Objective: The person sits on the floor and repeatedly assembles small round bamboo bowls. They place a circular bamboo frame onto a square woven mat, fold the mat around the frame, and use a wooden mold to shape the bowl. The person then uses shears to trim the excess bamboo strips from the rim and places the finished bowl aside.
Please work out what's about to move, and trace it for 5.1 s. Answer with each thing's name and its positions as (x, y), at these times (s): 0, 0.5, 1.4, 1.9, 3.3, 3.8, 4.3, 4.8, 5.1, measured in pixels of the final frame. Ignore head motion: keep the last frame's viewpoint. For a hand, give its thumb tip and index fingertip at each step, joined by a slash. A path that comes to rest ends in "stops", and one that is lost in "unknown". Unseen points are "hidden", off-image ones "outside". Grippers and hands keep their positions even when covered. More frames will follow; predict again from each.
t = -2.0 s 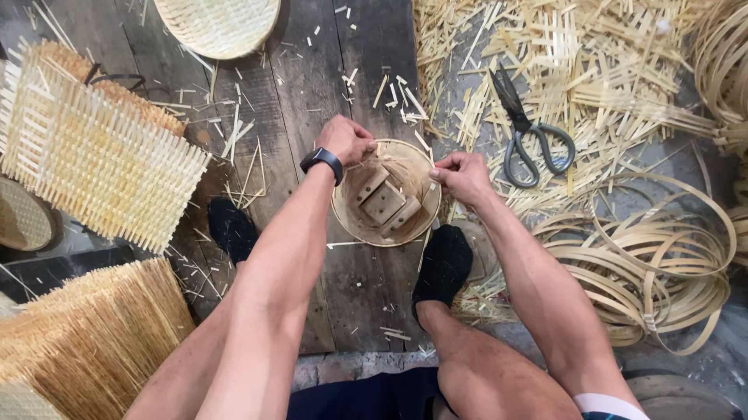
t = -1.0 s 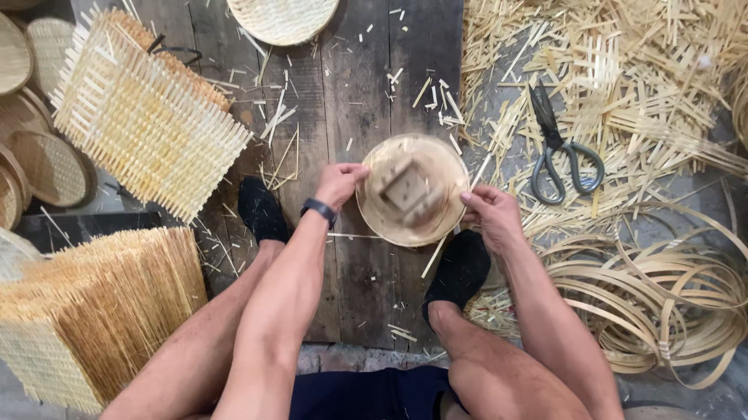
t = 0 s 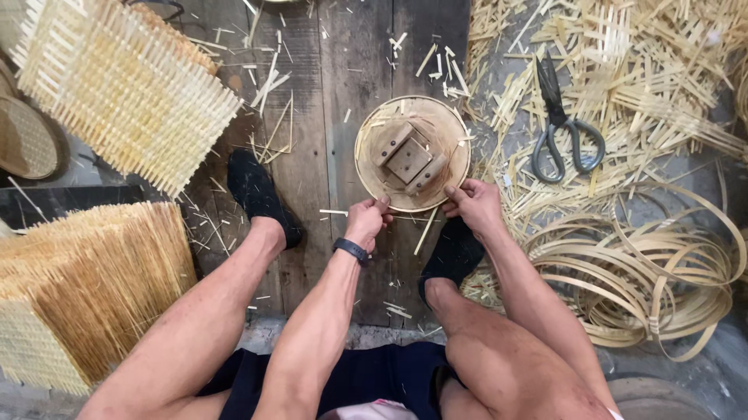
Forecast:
round wooden mold with handle: (411, 155) (432, 159) (505, 142) (552, 159) (542, 145) (537, 140) (506, 138) (343, 185) (361, 183)
round woven bamboo bowl: (413, 154) (422, 135) (391, 138) (377, 130) outside outside outside stops
square woven bamboo mat: (123, 91) (123, 91) (123, 91) (123, 91) (123, 91) (123, 91) (123, 91) (123, 91) (143, 91)
left hand: (389, 197)/(391, 204) (394, 175)/(388, 148) (336, 96)/(344, 134) (342, 113)/(330, 103) outside outside (408, 118)/(401, 101) (347, 150)/(345, 149) (226, 135)/(209, 104)
right hand: (446, 187)/(447, 191) (422, 209)/(460, 127) (485, 180)/(534, 123) (527, 171)/(578, 126) (519, 176)/(569, 129) (516, 175)/(569, 126) (537, 161)/(576, 116) (447, 156)/(438, 158) (452, 197)/(447, 201)

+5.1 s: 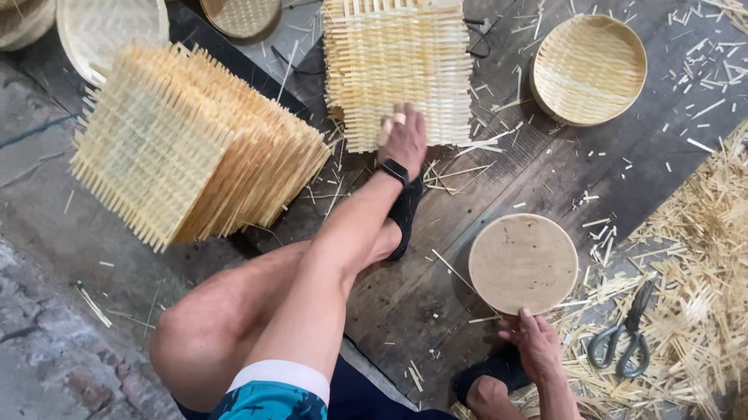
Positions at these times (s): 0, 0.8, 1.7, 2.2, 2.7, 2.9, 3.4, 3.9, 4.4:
round wooden mold with handle: (524, 264) (542, 289) hidden hidden hidden hidden hidden hidden hidden
square woven bamboo mat: (397, 68) (573, 178) (560, 265) (538, 258) (546, 262) (569, 264) (573, 262) (558, 261) (554, 261)
left hand: (408, 139)/(418, 111) (503, 229)/(518, 220) (509, 255)/(504, 238) (481, 237)/(475, 228) (488, 237)/(485, 208) (543, 259)/(574, 257) (576, 273)/(595, 282) (552, 268)/(594, 279) (566, 262)/(586, 267)
right hand: (526, 311)/(515, 309) (613, 331)/(575, 314) (591, 313)/(587, 309) (558, 305)/(560, 303) (565, 303)/(574, 299) (563, 313)/(583, 316) (548, 314)/(567, 315) (538, 315)/(563, 310) (541, 311)/(562, 307)

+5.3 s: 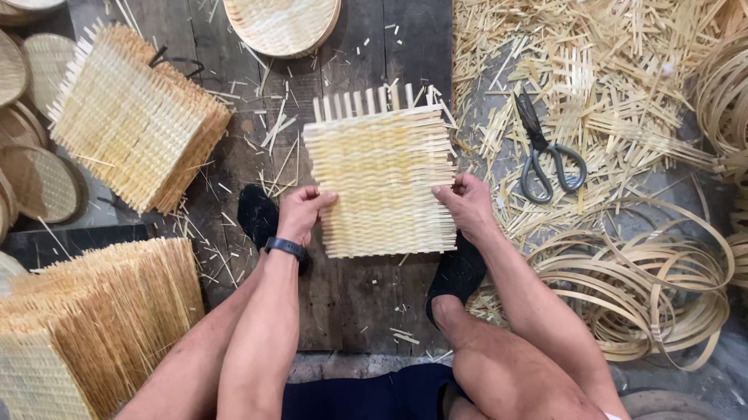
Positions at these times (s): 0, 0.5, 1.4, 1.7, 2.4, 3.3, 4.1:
circular bamboo frame: (671, 247) (671, 247) (671, 247) (666, 256) (386, 250) (371, 277) (374, 184)
left hand: (333, 196)/(329, 193) (334, 192)/(321, 183) (376, 242)/(378, 242) (405, 261)/(409, 263) (298, 187)/(321, 211) (307, 194)/(313, 214) (328, 182)/(324, 175)
right hand: (434, 189)/(440, 184) (435, 191)/(442, 184) (440, 183)/(450, 179) (580, 220)/(611, 212) (500, 206)/(513, 187) (419, 182)/(458, 215) (436, 171)/(443, 166)

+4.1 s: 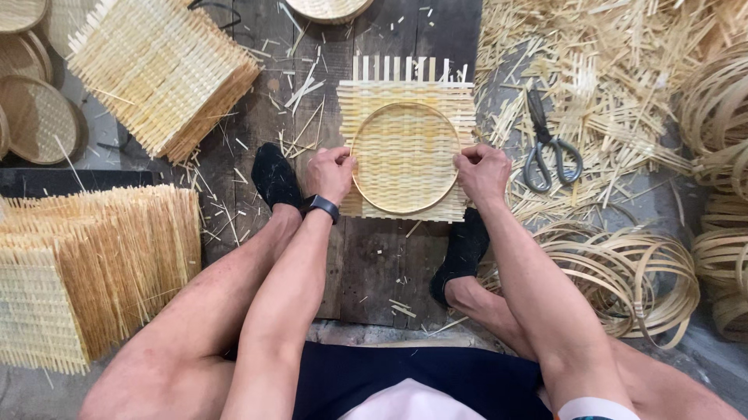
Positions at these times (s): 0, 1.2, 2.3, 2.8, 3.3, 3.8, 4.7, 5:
square woven bamboo mat: (406, 147) (406, 147) (410, 133) (416, 143) (410, 154) (409, 165) stops
circular bamboo frame: (406, 157) (405, 162) (412, 146) (412, 144) (411, 151) (413, 161) (425, 162) (419, 162)
left hand: (354, 159)/(349, 152) (351, 161)/(345, 158) (398, 109)/(395, 101) (409, 106)/(403, 106) (408, 107)/(402, 111) (413, 103)/(398, 109) (377, 125)/(367, 117) (371, 134)/(367, 134)
right hand: (457, 156)/(463, 152) (456, 164)/(462, 158) (379, 203)/(389, 150) (381, 205)/(383, 164) (421, 124)/(421, 109) (435, 106)/(431, 111) (388, 112)/(393, 107) (380, 116)/(391, 111)

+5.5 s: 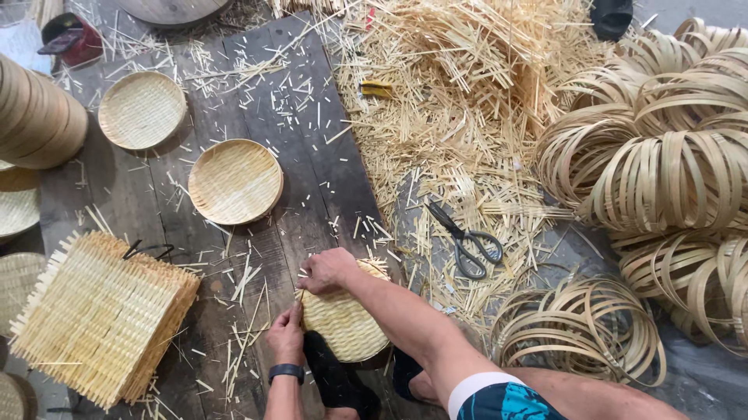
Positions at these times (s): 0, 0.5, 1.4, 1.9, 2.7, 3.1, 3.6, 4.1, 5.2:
round wooden mold with handle: hidden hidden (370, 288) (359, 306) (362, 292) (368, 301) (377, 296) (366, 304) (343, 293)
square woven bamboo mat: (345, 315) (341, 313) (368, 302) (362, 316) (364, 294) (371, 304) (379, 298) (367, 304) (343, 290)
circular bamboo frame: (346, 315) (343, 312) (368, 299) (361, 311) (363, 292) (370, 300) (379, 297) (366, 303) (342, 293)
black metal shears: (460, 237) (460, 237) (460, 237) (460, 237) (460, 237) (460, 237) (460, 237) (446, 239) (394, 299)
left hand: (297, 303)/(299, 307) (292, 307)/(298, 312) (386, 332)/(380, 327) (344, 357)/(340, 352) (279, 315)/(272, 313) (273, 308)/(268, 308) (329, 304)/(319, 286) (358, 329)/(352, 274) (362, 315)/(328, 272)
right hand: (297, 286)/(311, 278) (290, 289)/(312, 279) (436, 278)/(435, 273) (349, 343)/(346, 282) (349, 315)/(352, 262) (358, 320)/(353, 264) (360, 316)/(368, 262) (443, 275)/(456, 253) (387, 314)/(396, 315)

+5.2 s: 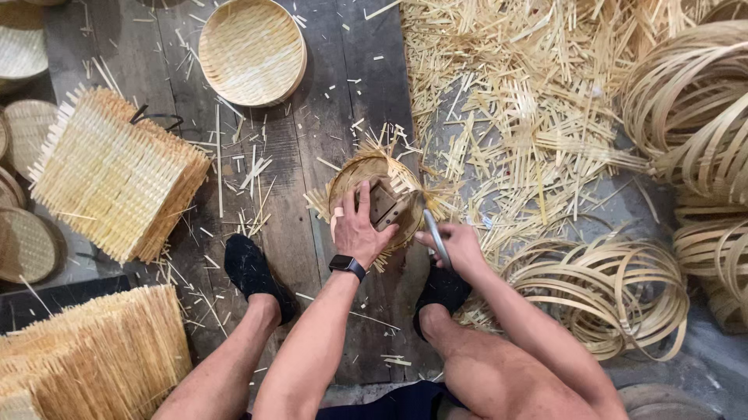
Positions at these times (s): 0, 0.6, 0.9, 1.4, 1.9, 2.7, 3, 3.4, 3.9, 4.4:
round wooden mold with handle: (376, 204) (371, 203) (374, 205) (375, 206) (374, 215) (372, 217) stops
square woven bamboo mat: (376, 201) (371, 201) (373, 203) (375, 206) (374, 212) (372, 216) stops
circular bamboo frame: (375, 204) (371, 204) (374, 206) (375, 206) (373, 215) stops
black metal shears: (430, 224) (449, 219) (446, 205) (445, 189) (442, 195) (438, 190) (422, 188) (430, 194) (432, 196) (438, 206)
left hand: (393, 230)/(364, 180) (403, 208)/(340, 187) (403, 213)/(342, 188) (400, 226)/(351, 183) (388, 241)/(363, 183) (390, 243)/(357, 184) (389, 237)/(346, 188) (388, 242)/(352, 186) stops
right hand: (419, 236)/(429, 236) (444, 240)/(470, 227) (457, 214)/(473, 213) (458, 190)/(472, 192) (444, 202)/(471, 203) (442, 204)/(462, 199) (430, 205)/(453, 193) (440, 205)/(458, 196) (437, 214)/(461, 206) (443, 218)/(464, 217)

